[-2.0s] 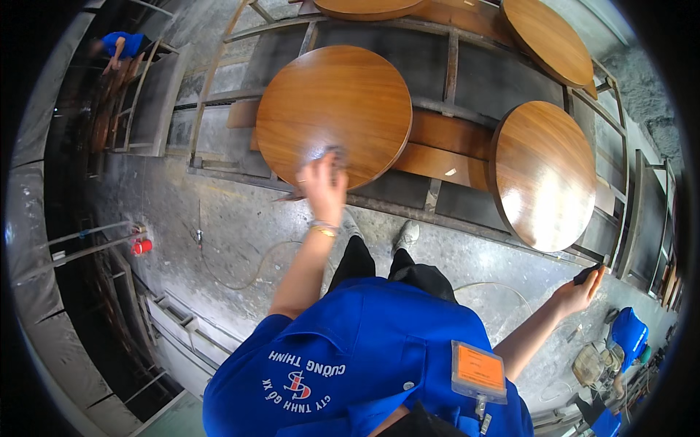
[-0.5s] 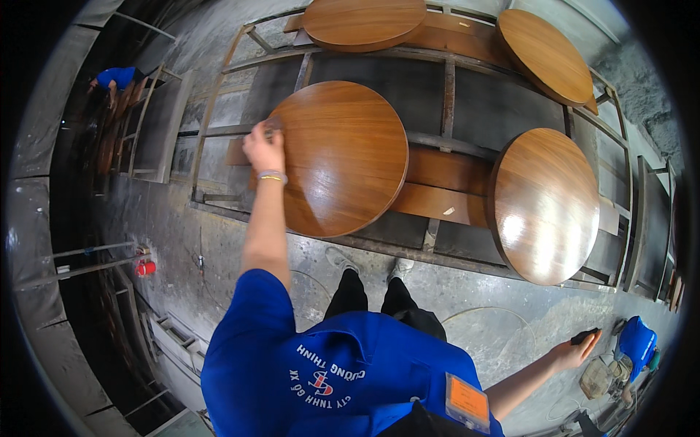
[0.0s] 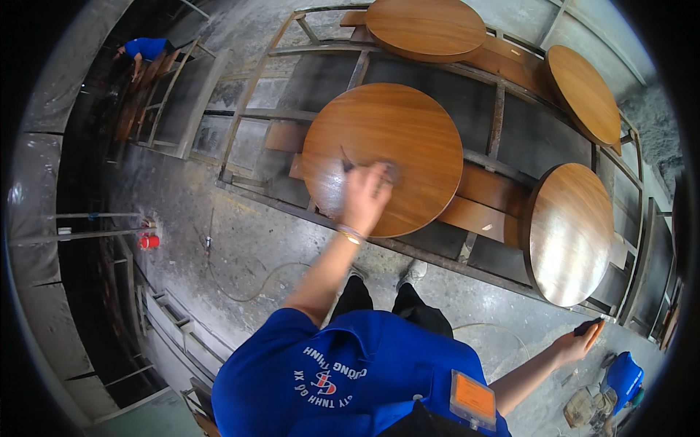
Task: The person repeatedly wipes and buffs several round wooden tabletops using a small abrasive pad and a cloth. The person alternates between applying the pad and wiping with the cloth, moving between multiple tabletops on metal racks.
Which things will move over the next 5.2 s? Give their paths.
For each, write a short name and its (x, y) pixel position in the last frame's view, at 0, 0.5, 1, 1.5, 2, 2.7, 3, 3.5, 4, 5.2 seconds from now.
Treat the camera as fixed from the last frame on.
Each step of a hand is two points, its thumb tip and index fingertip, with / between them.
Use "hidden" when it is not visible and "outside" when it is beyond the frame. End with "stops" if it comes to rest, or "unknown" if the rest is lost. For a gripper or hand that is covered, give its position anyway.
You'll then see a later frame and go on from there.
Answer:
crumpled brown-grey cloth: (383, 173) (247, 234) (242, 239) (189, 218) (165, 231) (182, 144) (191, 116) (207, 81) hidden hidden
small dark abrasive pad: (586, 327) (551, 290) (484, 253) (361, 170) (204, 152) (222, 102) (223, 67) (244, 60) (294, 0) (353, 19)
left hand: (387, 187)/(381, 168) (237, 230)/(246, 223) (234, 230)/(258, 224) (175, 218)/(186, 204) (156, 228)/(164, 219) (194, 207)/(196, 206) (196, 164)/(198, 163) (209, 78)/(211, 75) (256, 41)/(259, 40) outside
right hand: (595, 326)/(600, 320) (563, 290)/(573, 280) (498, 247)/(510, 236) (364, 155)/(371, 143) (205, 144)/(201, 140) (225, 95)/(223, 93) (225, 60)/(224, 58) (246, 55)/(250, 51) outside (351, 18)/(359, 22)

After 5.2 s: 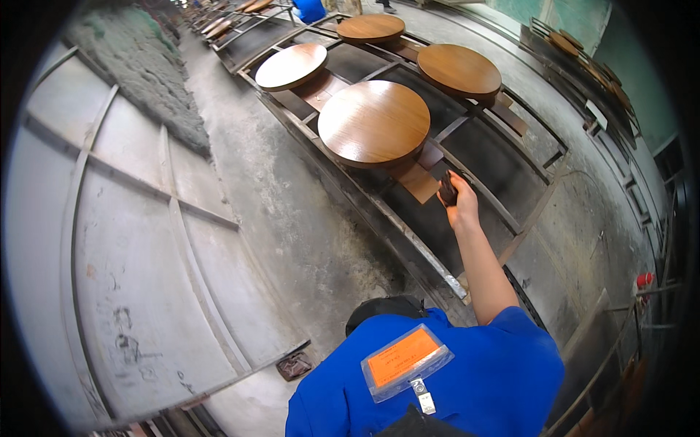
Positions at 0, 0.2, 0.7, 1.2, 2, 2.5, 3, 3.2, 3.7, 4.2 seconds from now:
crumpled brown-grey cloth: hidden hidden hidden (239, 209) (256, 157) (248, 155) (261, 153) (259, 156) (260, 161) (264, 157)
small dark abrasive pad: (447, 189) (418, 166) (407, 129) (414, 129) hidden hidden hidden hidden hidden hidden
left hand: (318, 365)/(312, 364) (300, 344)/(295, 343) (251, 274)/(249, 272) (242, 206)/(241, 204) (258, 158)/(260, 155) (249, 158)/(251, 156) (262, 155)/(264, 152) (261, 159)/(263, 156) (260, 165)/(264, 162) (264, 158)/(265, 156)
right hand: (452, 178)/(447, 170) (420, 153)/(417, 147) (403, 128)/(408, 123) (412, 125)/(419, 118) (404, 120)/(409, 115) (416, 117)/(420, 116) (418, 107)/(420, 106) (391, 94)/(393, 90) (357, 98)/(362, 94) (342, 103)/(347, 97)

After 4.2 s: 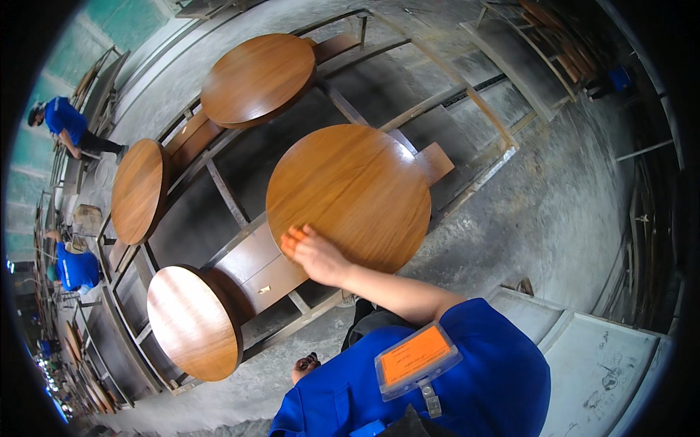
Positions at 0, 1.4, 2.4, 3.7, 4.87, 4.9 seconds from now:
crumpled brown-grey cloth: (307, 362) (307, 358) (331, 370) (303, 374) (309, 372) (309, 372)
left hand: (311, 362)/(305, 360) (312, 357)/(305, 355) (335, 367)/(326, 365) (308, 373)/(299, 370) (313, 369)/(311, 370) (313, 369)/(311, 370)
right hand: (296, 250)/(283, 243) (405, 189)/(400, 175) (387, 207)/(379, 199) (303, 221)/(294, 215) (338, 132)/(335, 129) (342, 130)/(339, 127)

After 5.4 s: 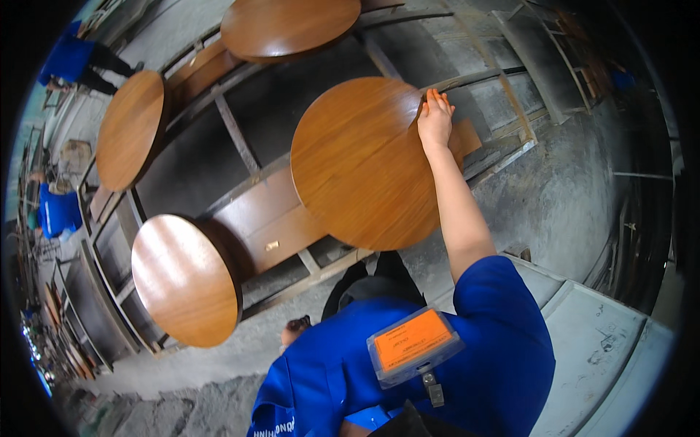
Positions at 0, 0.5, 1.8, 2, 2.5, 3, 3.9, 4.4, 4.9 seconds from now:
crumpled brown-grey cloth: (299, 324) (304, 314) (423, 133) (340, 204) (403, 182) (431, 182) (424, 134) (403, 131) (320, 203)
small dark abrasive pad: (423, 107) hidden (546, 135) (551, 127) (543, 113) (542, 109) (555, 119) (562, 128) (567, 135)
left hand: (305, 322)/(299, 323) (311, 316)/(304, 311) (425, 145)/(416, 127) (349, 207)/(330, 201) (407, 193)/(398, 176) (432, 199)/(425, 184) (425, 146)/(416, 131) (407, 142)/(396, 129) (331, 198)/(312, 205)
right hand: (424, 101)/(424, 87) (414, 173)/(412, 155) (547, 129)/(548, 123) (551, 121)/(552, 115) (543, 107)/(542, 101) (543, 103)/(541, 98) (556, 111)/(554, 108) (564, 119)/(562, 116) (569, 129)/(568, 125)

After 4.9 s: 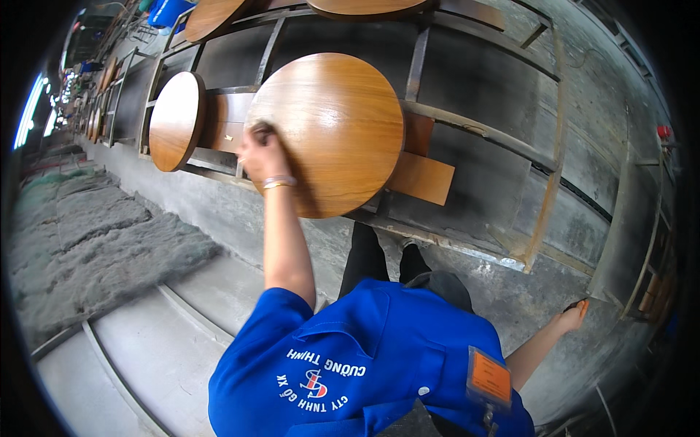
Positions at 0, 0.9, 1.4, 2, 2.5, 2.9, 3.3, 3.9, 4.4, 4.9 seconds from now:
crumpled brown-grey cloth: (261, 132) (394, 106) (344, 72) (340, 52) (224, 76) (219, 173) (263, 291) (224, 275) (201, 255) (158, 211)
small dark abrasive pad: (575, 305) (565, 292) (557, 322) (556, 314) (540, 329) (534, 284) (469, 151) (199, 161) (190, 103) (209, 96)
left hand: (272, 135)/(255, 130) (389, 118)/(387, 97) (346, 84)/(337, 67) (340, 64)/(333, 49) (229, 77)/(217, 74) (224, 176)/(213, 169) (263, 287)/(261, 287) (222, 273)/(220, 273) (199, 251)/(196, 250) (151, 207)/(159, 202)
right hand: (583, 301)/(586, 298) (573, 289)/(577, 285) (564, 317)/(568, 315) (563, 311)/(566, 310) (547, 325)/(552, 324) (546, 285)/(550, 278) (484, 147)/(472, 127) (197, 148)/(189, 145) (185, 103)/(188, 96) (205, 96)/(207, 86)

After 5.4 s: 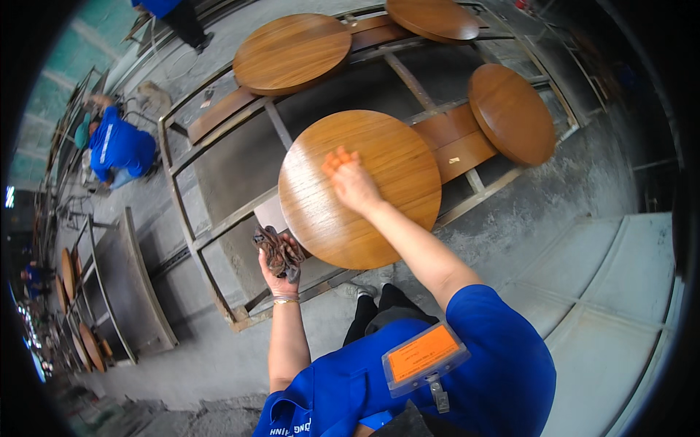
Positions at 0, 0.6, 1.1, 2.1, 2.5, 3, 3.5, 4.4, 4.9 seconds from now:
crumpled brown-grey cloth: (280, 251) (291, 260) (296, 267) (292, 272) (291, 270) (286, 269) (289, 289) (305, 287) (303, 286)
left hand: (257, 250)/(271, 235) (270, 259)/(282, 243) (274, 266)/(289, 250) (270, 272)/(286, 255) (268, 271)/(281, 253) (266, 271)/(275, 254) (266, 291)/(275, 273) (283, 288)/(288, 272) (283, 287)/(290, 272)
right hand: (335, 176)/(323, 167) (332, 161)/(321, 154) (314, 152)/(302, 140) (301, 153)/(288, 137) (333, 159)/(329, 151) (409, 150)/(407, 133) (410, 168)/(404, 153) (338, 264)/(322, 243) (367, 253)/(353, 231)

